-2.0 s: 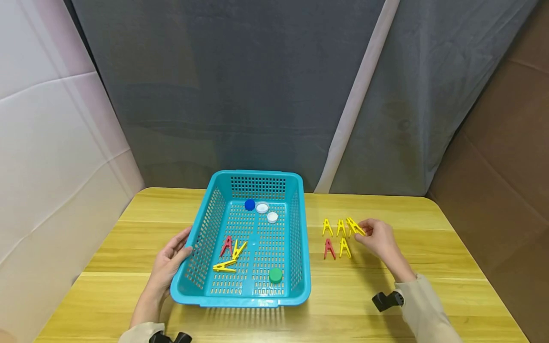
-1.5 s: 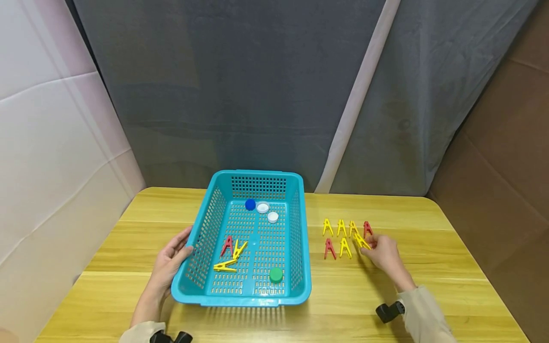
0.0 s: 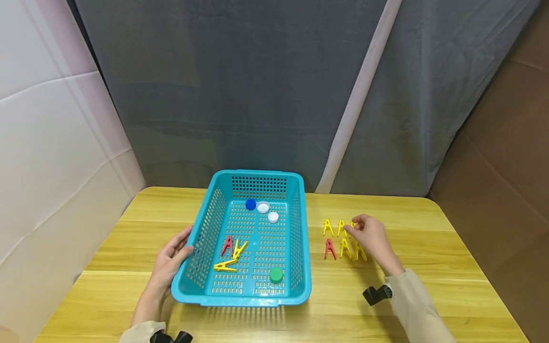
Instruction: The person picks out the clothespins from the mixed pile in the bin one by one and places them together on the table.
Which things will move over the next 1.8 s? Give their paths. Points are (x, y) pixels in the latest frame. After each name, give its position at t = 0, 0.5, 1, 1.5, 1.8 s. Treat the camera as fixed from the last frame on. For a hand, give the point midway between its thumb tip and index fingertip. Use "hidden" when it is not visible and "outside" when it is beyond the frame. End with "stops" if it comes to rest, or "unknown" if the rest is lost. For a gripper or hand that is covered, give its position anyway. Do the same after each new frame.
right hand: (336, 225) (305, 206) (275, 202) (248, 208) (234, 218)

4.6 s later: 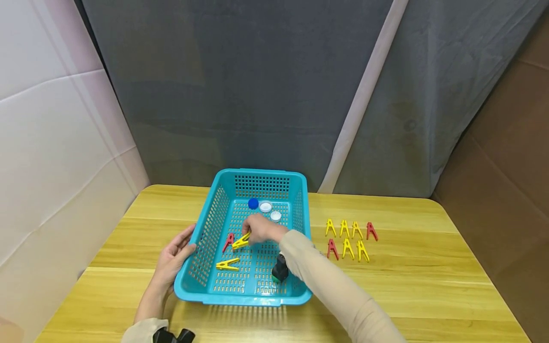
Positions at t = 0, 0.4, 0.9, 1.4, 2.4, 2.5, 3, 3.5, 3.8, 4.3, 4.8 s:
yellow clothespin: (241, 241) (245, 234) (253, 222) (270, 216) (322, 212) (329, 213) (360, 222) (377, 235) (380, 243) (378, 248) (376, 250)
right hand: (237, 240) (239, 233) (248, 222) (265, 217) (316, 215) (322, 217) (351, 224) (368, 240) (372, 248) (369, 253) (364, 257)

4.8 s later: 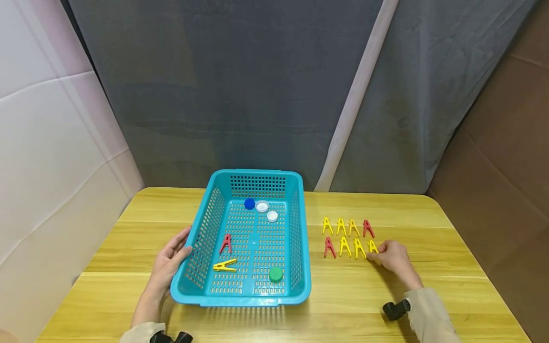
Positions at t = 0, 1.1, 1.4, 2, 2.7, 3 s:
right hand: (361, 255) (348, 226) (331, 216) (297, 206) (261, 205) (250, 206)

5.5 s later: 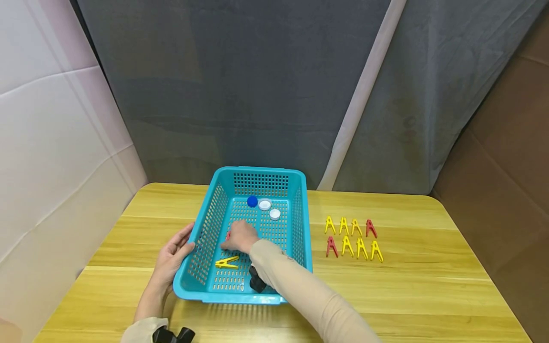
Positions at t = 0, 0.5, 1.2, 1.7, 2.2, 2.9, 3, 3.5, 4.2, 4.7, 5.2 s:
red clothespin: (228, 237) (229, 235) (230, 222) (242, 212) (260, 207) (300, 212) (309, 214) (334, 234) (346, 257) (348, 265) (348, 267)
right hand: (217, 243) (221, 239) (224, 227) (236, 219) (252, 216) (292, 219) (298, 221) (324, 241) (335, 264) (337, 272) (335, 275)

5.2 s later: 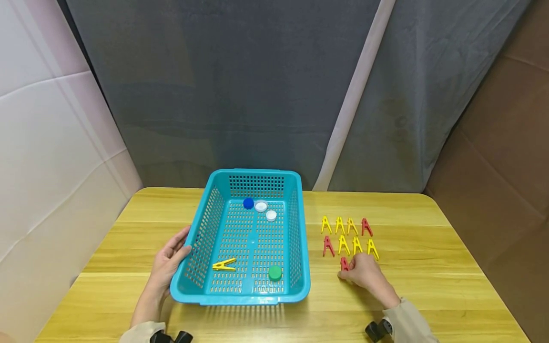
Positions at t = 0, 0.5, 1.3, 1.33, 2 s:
right hand: (332, 274) (330, 248) (283, 215) (280, 214) (236, 216)

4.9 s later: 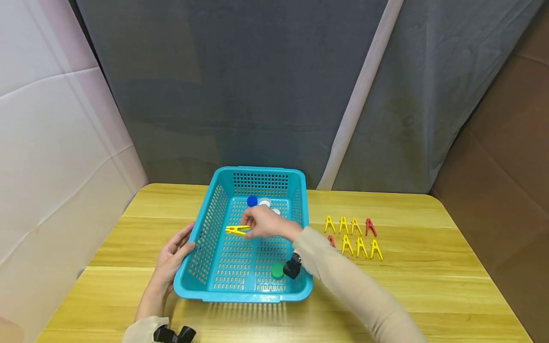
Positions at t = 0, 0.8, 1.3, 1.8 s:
yellow clothespin: (238, 230) (288, 212) (328, 221) (358, 244)
right hand: (234, 233) (282, 216) (320, 227) (348, 248)

